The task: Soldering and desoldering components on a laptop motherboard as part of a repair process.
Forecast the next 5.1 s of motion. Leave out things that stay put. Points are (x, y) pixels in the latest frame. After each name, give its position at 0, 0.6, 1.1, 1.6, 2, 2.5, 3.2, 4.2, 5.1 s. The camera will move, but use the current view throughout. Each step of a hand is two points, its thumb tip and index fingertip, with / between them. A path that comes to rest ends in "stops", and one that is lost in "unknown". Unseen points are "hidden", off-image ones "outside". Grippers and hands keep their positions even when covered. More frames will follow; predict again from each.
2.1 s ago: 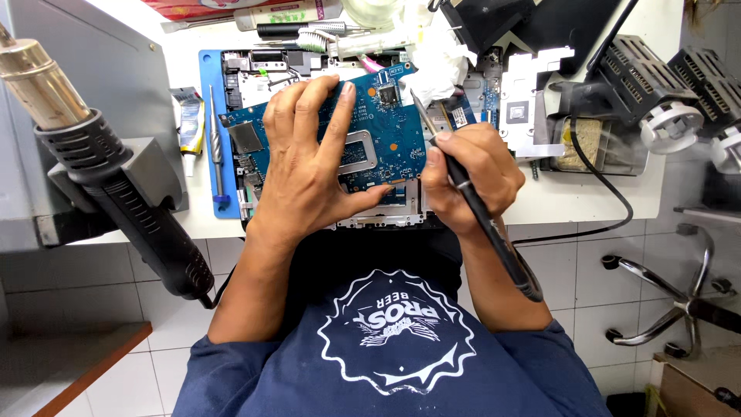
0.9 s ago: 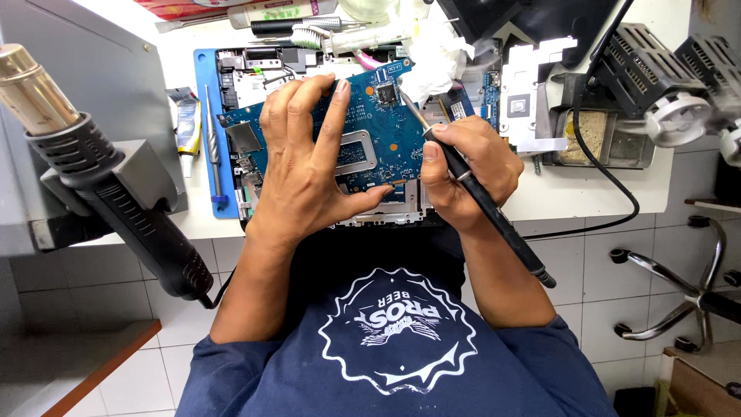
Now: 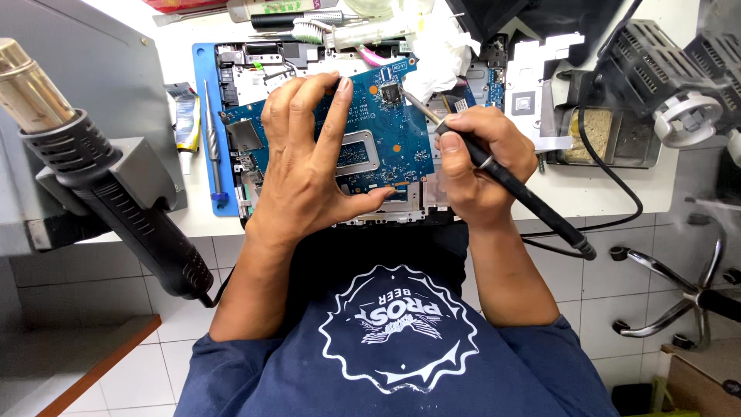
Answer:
black soldering iron: (496, 171) (507, 172) (495, 180) (468, 200) (457, 193) (453, 198) (519, 171) (518, 143) (554, 174)
blue laptop motherboard: (331, 136) (333, 136) (333, 137) (327, 137) (326, 140) (329, 143) (330, 145) (327, 150) (327, 150)
crumpled white tissue: (439, 58) (439, 58) (439, 58) (439, 58) (439, 58) (439, 58) (439, 58) (432, 34) (363, 118)
left hand: (402, 182)/(350, 84) (403, 182)/(352, 85) (403, 183)/(354, 88) (399, 175)/(353, 86) (394, 184)/(355, 85) (390, 187)/(358, 93) (391, 197)/(359, 93) (427, 85)/(424, 68) (333, 102)/(332, 109)
right hand: (451, 135)/(453, 124) (467, 138)/(469, 126) (448, 138)/(452, 129) (428, 147)/(430, 141) (429, 146)/(426, 147) (429, 159)/(420, 161) (478, 124)/(481, 112) (478, 94)/(475, 90) (518, 129)/(512, 121)

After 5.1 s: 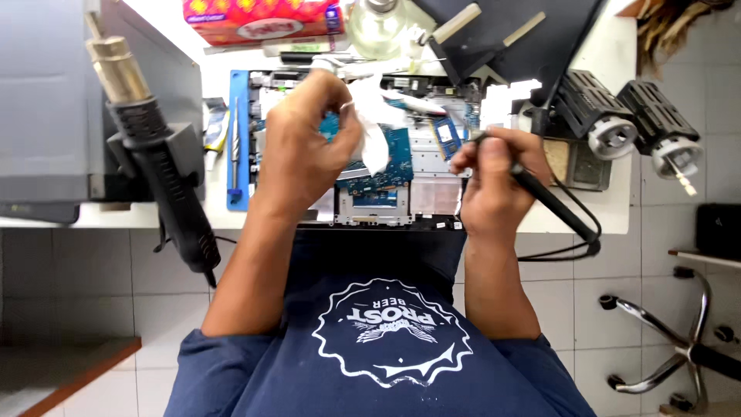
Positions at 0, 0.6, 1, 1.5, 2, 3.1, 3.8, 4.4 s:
black soldering iron: (521, 177) (445, 164) (438, 161) (439, 164) (416, 192) (476, 154) (488, 158) (505, 143)
crumpled white tissue: (370, 116) (346, 135) (344, 136) (350, 131) (349, 132) (350, 129) (336, 85) (327, 83)
left hand: (347, 111)/(346, 114) (346, 145)/(333, 139) (360, 148)/(344, 144) (345, 146)/(345, 147) (343, 146)/(343, 145) (337, 143)/(338, 143) (322, 93)/(322, 90) (376, 209)/(377, 130)
right hand: (492, 140)/(488, 135) (403, 141)/(401, 133) (391, 139)/(388, 135) (386, 141)/(385, 144) (371, 166)/(372, 155) (431, 131)/(424, 137) (451, 136)/(447, 126) (495, 119)/(478, 116)

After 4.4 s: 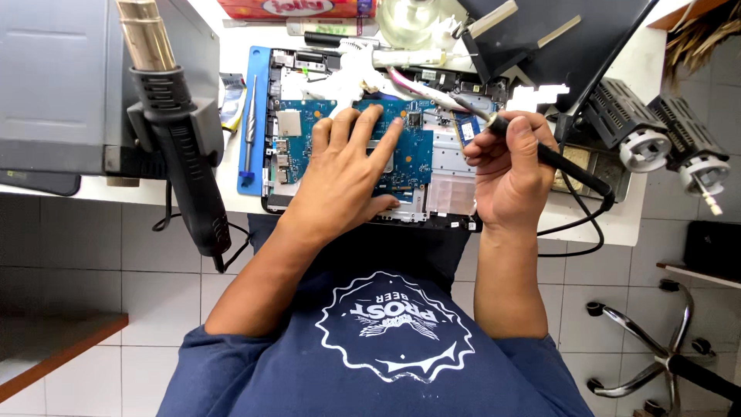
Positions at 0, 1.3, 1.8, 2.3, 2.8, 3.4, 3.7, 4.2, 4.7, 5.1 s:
black soldering iron: (530, 146) (508, 177) (502, 180) (494, 180) (503, 179) (499, 182) (499, 182) (489, 185) stops
blue laptop motherboard: (357, 146) (369, 130) stops
left hand: (389, 203)/(400, 122) (407, 183)/(400, 85) (411, 180)/(401, 84) stops
right hand: (523, 121)/(504, 116) (469, 142)/(480, 133) (462, 143)/(475, 137) (455, 144)/(467, 136) (466, 144)/(477, 138) (463, 146)/(473, 139) (462, 145)/(473, 138) (457, 145)/(466, 141) stops

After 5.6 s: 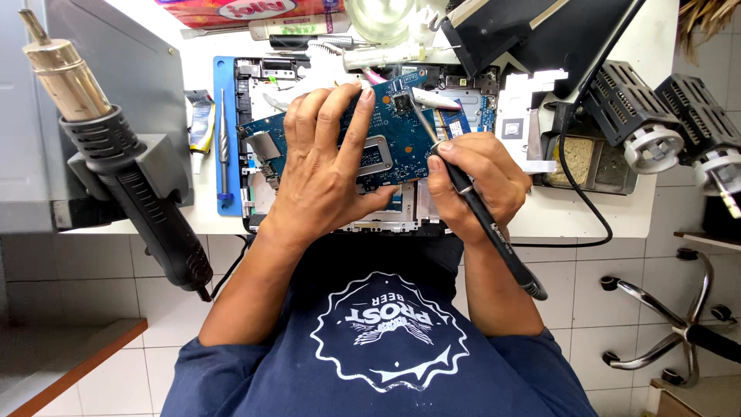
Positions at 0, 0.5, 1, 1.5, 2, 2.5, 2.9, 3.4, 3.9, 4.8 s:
black soldering iron: (472, 199) (479, 197) (483, 197) (483, 197) (484, 196) (484, 196) (486, 203) (490, 205) (488, 197) (528, 174)
right hand: (433, 156)/(439, 150) (438, 155)/(444, 149) (443, 154)/(448, 148) (444, 156)/(449, 150) (444, 154)/(449, 148) (445, 156)/(450, 150) (448, 162)/(452, 156) (450, 164)/(457, 158) (447, 155)/(452, 145) (488, 145)/(488, 135)

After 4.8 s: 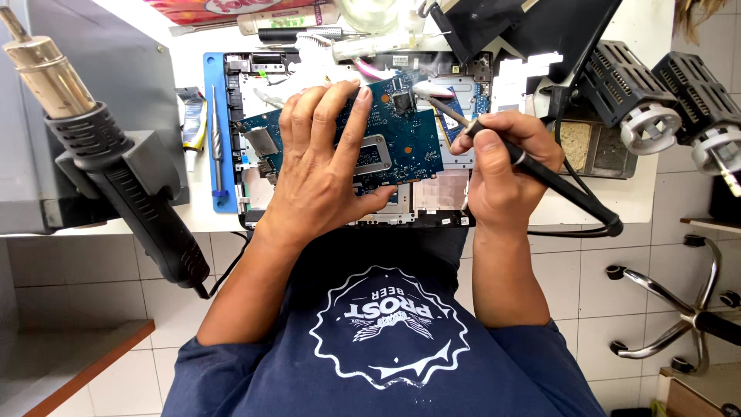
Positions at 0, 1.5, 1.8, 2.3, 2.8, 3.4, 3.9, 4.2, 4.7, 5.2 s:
black soldering iron: (523, 162) (492, 114) (469, 101) (475, 90) (457, 102) (468, 171) (441, 176) (535, 112) (527, 143) (514, 158)
crumpled white tissue: (313, 66) (313, 66) (318, 75) (295, 65) (328, 87) (313, 83) (289, 53) (282, 42) (251, 56) (251, 56)
left hand: (395, 181)/(368, 94) (400, 186)/(364, 97) (319, 95)/(292, 58) (286, 68)/(288, 73) (323, 72)/(328, 54) (312, 78)/(311, 59) (297, 61)/(294, 45) (286, 63)/(295, 46) (387, 197)/(368, 90) (381, 201)/(371, 98)
right hand: (482, 134)/(482, 124) (442, 89)/(435, 80) (422, 80)/(414, 74) (446, 71)/(431, 69) (420, 81)/(410, 75) (421, 142)/(428, 128) (402, 153)/(401, 143) (512, 89)/(501, 83) (487, 111)/(489, 97) (467, 128)/(469, 116)

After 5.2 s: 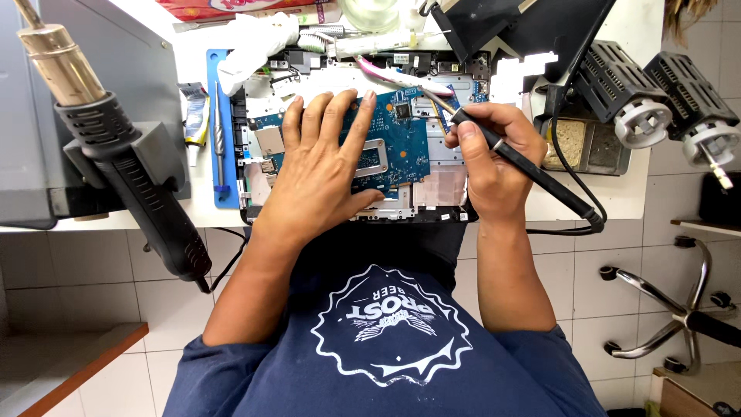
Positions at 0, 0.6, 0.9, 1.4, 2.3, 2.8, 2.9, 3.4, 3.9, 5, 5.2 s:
black soldering iron: (509, 154) (505, 170) (502, 172) (498, 172) (499, 169) (511, 163) (511, 164) (509, 162) (512, 171) (506, 170) (503, 168)
blue laptop motherboard: (344, 145) (343, 132) (345, 129) (344, 127) (345, 129) (348, 130) (348, 130) (347, 129) (348, 131) (347, 127) (345, 126)
left hand: (379, 197)/(371, 95) (385, 184)/(363, 79) (386, 183)/(362, 76) (387, 179)/(361, 76) (387, 181)/(364, 79) (388, 182)/(365, 79) (389, 182)/(366, 80) (389, 179)/(365, 79) (388, 181)/(366, 81) (392, 175)/(363, 76) (389, 176)/(361, 74)
right hand: (464, 125)/(466, 113) (465, 138)/(469, 129) (462, 138)/(470, 131) (456, 137)/(464, 127) (460, 134)/(463, 125) (474, 132)/(476, 123) (468, 132)/(473, 123) (465, 129)/(469, 119) (467, 139)/(471, 130) (462, 134)/(466, 127) (458, 134)/(460, 124)

